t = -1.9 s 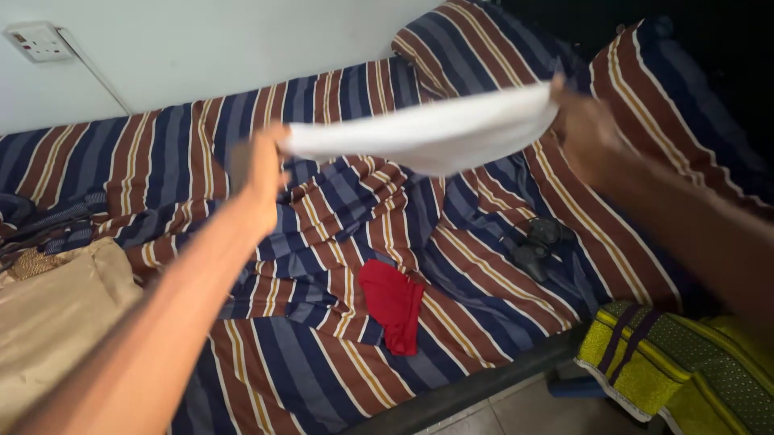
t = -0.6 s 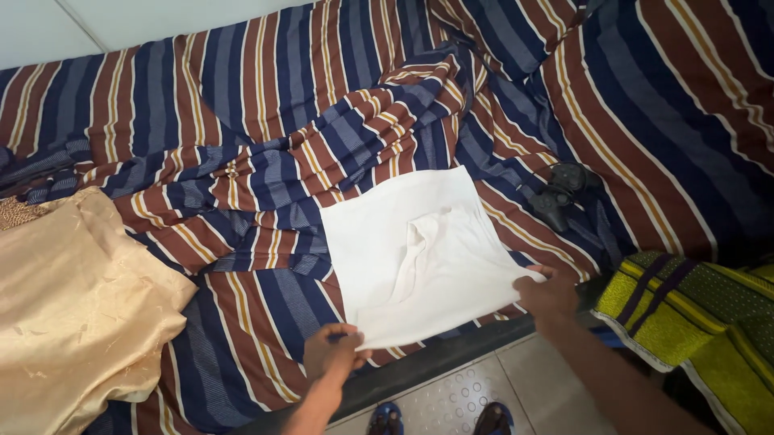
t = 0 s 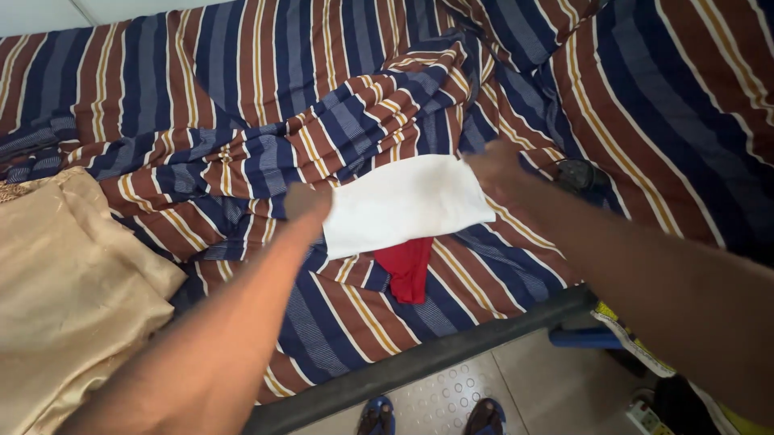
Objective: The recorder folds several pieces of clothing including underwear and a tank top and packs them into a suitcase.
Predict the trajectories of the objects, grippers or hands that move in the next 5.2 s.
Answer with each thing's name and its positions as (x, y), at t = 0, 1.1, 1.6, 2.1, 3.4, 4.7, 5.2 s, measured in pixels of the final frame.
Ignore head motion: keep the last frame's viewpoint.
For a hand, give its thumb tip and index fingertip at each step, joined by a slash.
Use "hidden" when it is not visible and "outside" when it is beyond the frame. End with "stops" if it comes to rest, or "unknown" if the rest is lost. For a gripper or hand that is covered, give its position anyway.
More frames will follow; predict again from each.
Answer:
white tank top: (405, 203) (412, 220) (416, 206) (443, 217) (461, 243) outside outside
left hand: (332, 192)/(314, 194) (346, 301)/(342, 281) (341, 221)/(342, 232) (479, 150)/(474, 166) (449, 218)/(450, 256) (574, 412)/(595, 425) outside
right hand: (464, 161)/(480, 156) (406, 280)/(374, 240) (361, 266)/(359, 218) (448, 201)/(439, 201) (448, 289)/(455, 258) outside/(600, 413) outside

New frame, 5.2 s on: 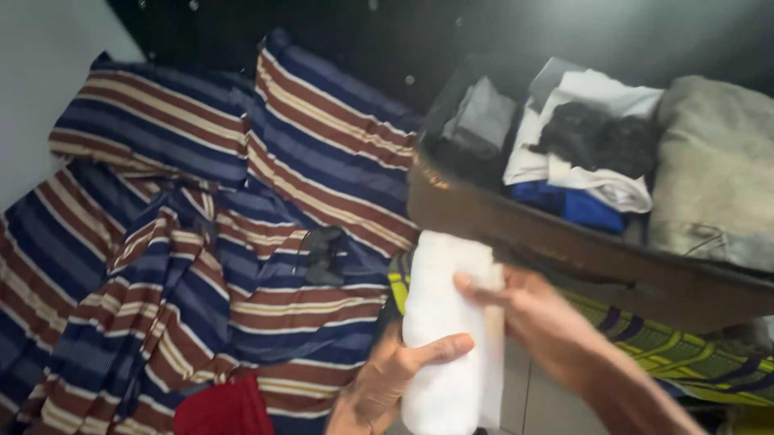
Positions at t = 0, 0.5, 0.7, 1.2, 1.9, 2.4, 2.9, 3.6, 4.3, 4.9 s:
white tank top: (450, 326) (519, 105) (486, 148) (473, 137) (476, 142) (475, 152) (498, 71) (492, 142) (486, 149) (475, 148)
left hand: (462, 341)/(468, 312) (505, 128)/(480, 122) (466, 167)/(442, 147) (464, 173)/(451, 143) (465, 185)/(449, 138) (475, 160)/(447, 150) (476, 93)/(447, 89) (457, 153)/(475, 131) (463, 156)/(470, 141) (447, 173)/(457, 137)
right hand: (456, 277)/(448, 287) (516, 93)/(521, 111) (485, 144)/(488, 129) (473, 150)/(482, 127) (473, 149)/(462, 123) (482, 148)/(464, 114) (502, 93)/(506, 66) (506, 159)/(496, 128) (488, 191)/(485, 161) (473, 189)/(472, 163)

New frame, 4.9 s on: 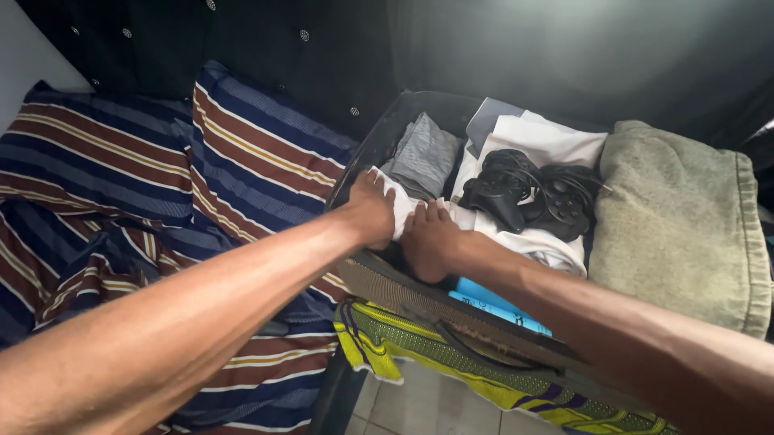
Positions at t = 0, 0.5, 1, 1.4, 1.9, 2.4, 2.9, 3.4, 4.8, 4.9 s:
white tank top: (403, 211) (437, 274) stops
left hand: (379, 233)/(391, 189) (341, 218)/(359, 173) outside outside outside outside outside unknown
right hand: (413, 246)/(411, 216) (368, 239)/(377, 229) outside outside outside outside outside unknown

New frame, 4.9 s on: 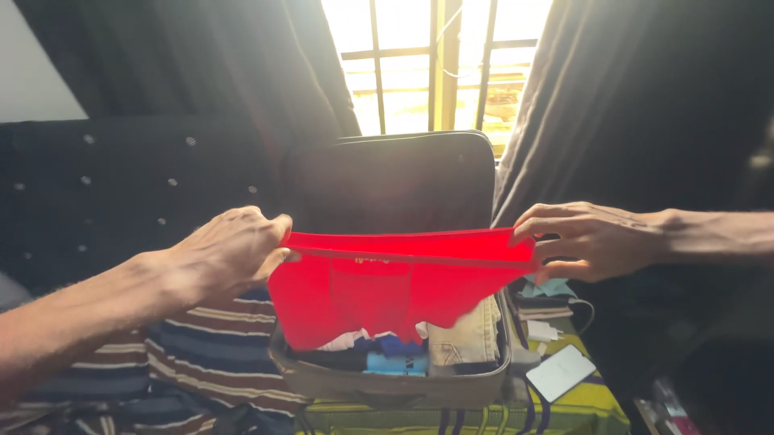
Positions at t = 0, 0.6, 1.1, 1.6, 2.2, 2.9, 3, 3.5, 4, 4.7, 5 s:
red boxer briefs: (389, 284) (410, 299) (428, 271) (425, 254) (407, 269) (398, 320) (396, 330) (378, 315) (414, 296) (472, 296) (480, 301)
left hand: (290, 253)/(270, 245) (309, 287)/(301, 267) (325, 244)/(321, 241) (317, 231)/(330, 222) (294, 259)/(279, 234) (393, 281)/(374, 279) (396, 281)/(376, 282) (351, 282)/(355, 278) (400, 327)/(383, 283) (445, 303)/(444, 296) (435, 293)/(437, 288)
right hand: (542, 282)/(529, 269) (554, 257)/(535, 252) (539, 222)/(535, 211) (552, 200)/(545, 195) (534, 197)/(524, 176) (406, 274)/(407, 261) (396, 281)/(400, 271) (384, 281)/(387, 263) (424, 244)/(419, 236) (487, 236)/(483, 229) (515, 238)/(507, 229)

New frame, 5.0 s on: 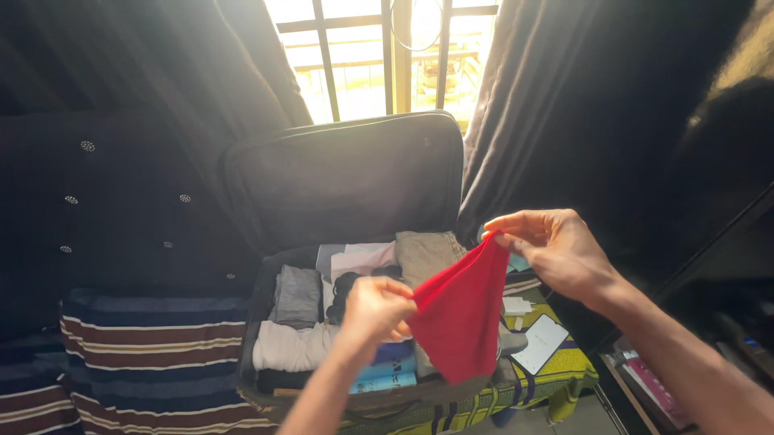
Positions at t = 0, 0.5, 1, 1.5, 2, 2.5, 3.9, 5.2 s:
red boxer briefs: (463, 311) (453, 203) (441, 290) (437, 274) (438, 272) (425, 287) (324, 355) (292, 342)
left hand: (412, 306)/(412, 298) (404, 201)/(419, 194) (429, 329)/(440, 318) (408, 255)/(401, 237) (420, 298)/(431, 265) (422, 268)/(420, 272) (290, 340)/(308, 338) (270, 360)/(281, 328)
right hand: (499, 240)/(488, 228) (504, 176)/(490, 167) (509, 302)/(498, 296) (470, 239)/(469, 221) (463, 300)/(442, 261) (456, 275)/(443, 263) (335, 326)/(327, 331) (293, 382)/(287, 332)

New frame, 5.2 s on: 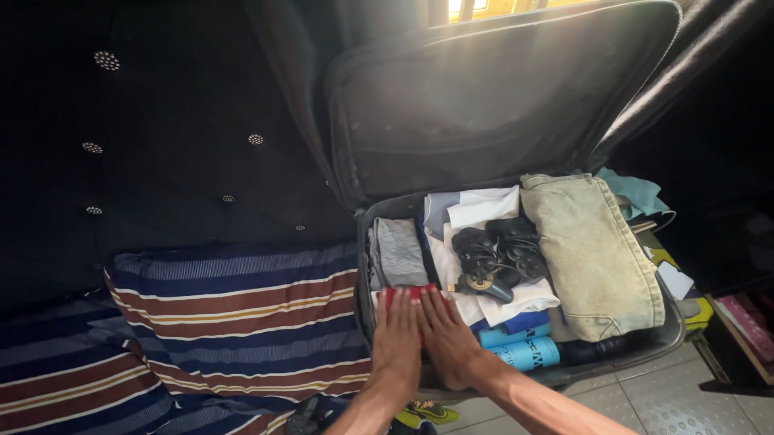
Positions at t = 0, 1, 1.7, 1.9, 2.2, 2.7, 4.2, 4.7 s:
left hand: (408, 333)/(412, 295) (422, 361)/(404, 302) (513, 353)/(501, 285) (568, 306)/(569, 248) (607, 235)/(607, 186) (598, 228)/(589, 192) (733, 366)/(698, 330) outside
right hand: (440, 357)/(421, 300) (449, 360)/(419, 303) (553, 325)/(545, 277) (596, 295)/(597, 229) (612, 302)/(596, 222) (609, 299)/(604, 220) (754, 378)/(719, 314) outside

